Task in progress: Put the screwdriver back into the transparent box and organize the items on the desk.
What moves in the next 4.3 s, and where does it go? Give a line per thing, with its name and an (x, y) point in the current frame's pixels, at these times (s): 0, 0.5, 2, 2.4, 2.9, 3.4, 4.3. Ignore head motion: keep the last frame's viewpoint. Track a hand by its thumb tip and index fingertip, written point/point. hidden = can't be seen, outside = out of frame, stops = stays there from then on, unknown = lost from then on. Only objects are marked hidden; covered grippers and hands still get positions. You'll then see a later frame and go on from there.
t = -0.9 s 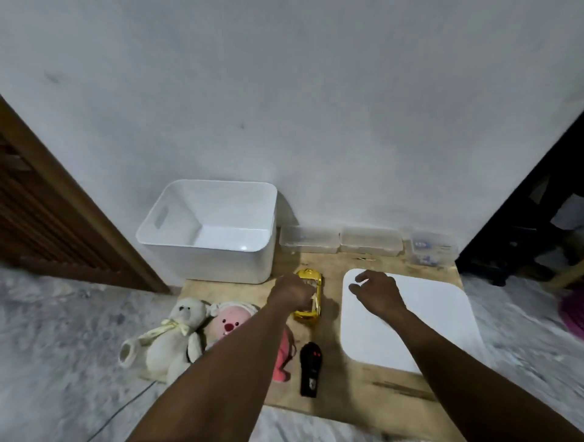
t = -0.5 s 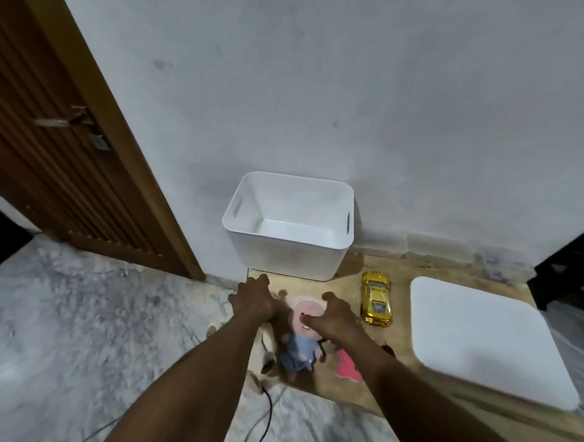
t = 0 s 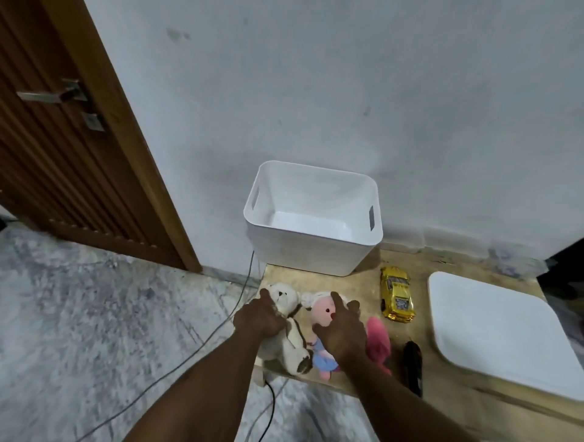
white teddy bear: (284, 330) (278, 241) (291, 222) stops
pink beaver plush in blue outfit: (323, 328) (333, 243) (333, 230) stops
bright pink fish plush: (378, 343) (378, 343) (378, 343) (378, 343) (378, 350) (324, 270) (301, 222)
slim black toy: (412, 367) (412, 367) (412, 367) (412, 367) (413, 371) (391, 261) (318, 216)
left hand: (288, 316)/(263, 290) (288, 229)/(271, 208) (330, 219)/(322, 210) (369, 292)/(366, 274) (396, 348)/(376, 326) (336, 258)/(333, 249) (307, 194)/(293, 191)
right hand: (311, 326)/(333, 292) (316, 239)/(351, 205) (375, 207)/(375, 199) (409, 315)/(408, 303) (397, 350)/(407, 347) (373, 254)/(385, 236) (323, 200)/(335, 188)

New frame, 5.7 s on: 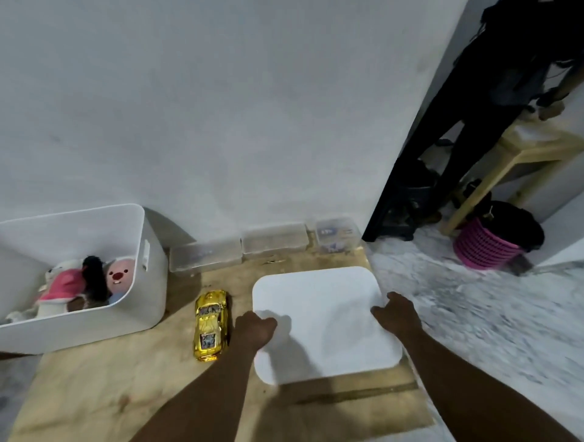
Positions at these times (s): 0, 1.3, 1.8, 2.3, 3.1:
white plastic bin lid: (324, 323) (111, 242) (121, 261) (122, 263) (124, 268)
left hand: (274, 319)/(256, 320) outside outside outside outside
right hand: (376, 309)/(388, 299) (105, 211)/(151, 204) (118, 231)/(154, 226) (112, 227)/(148, 224) (111, 217)/(149, 212)

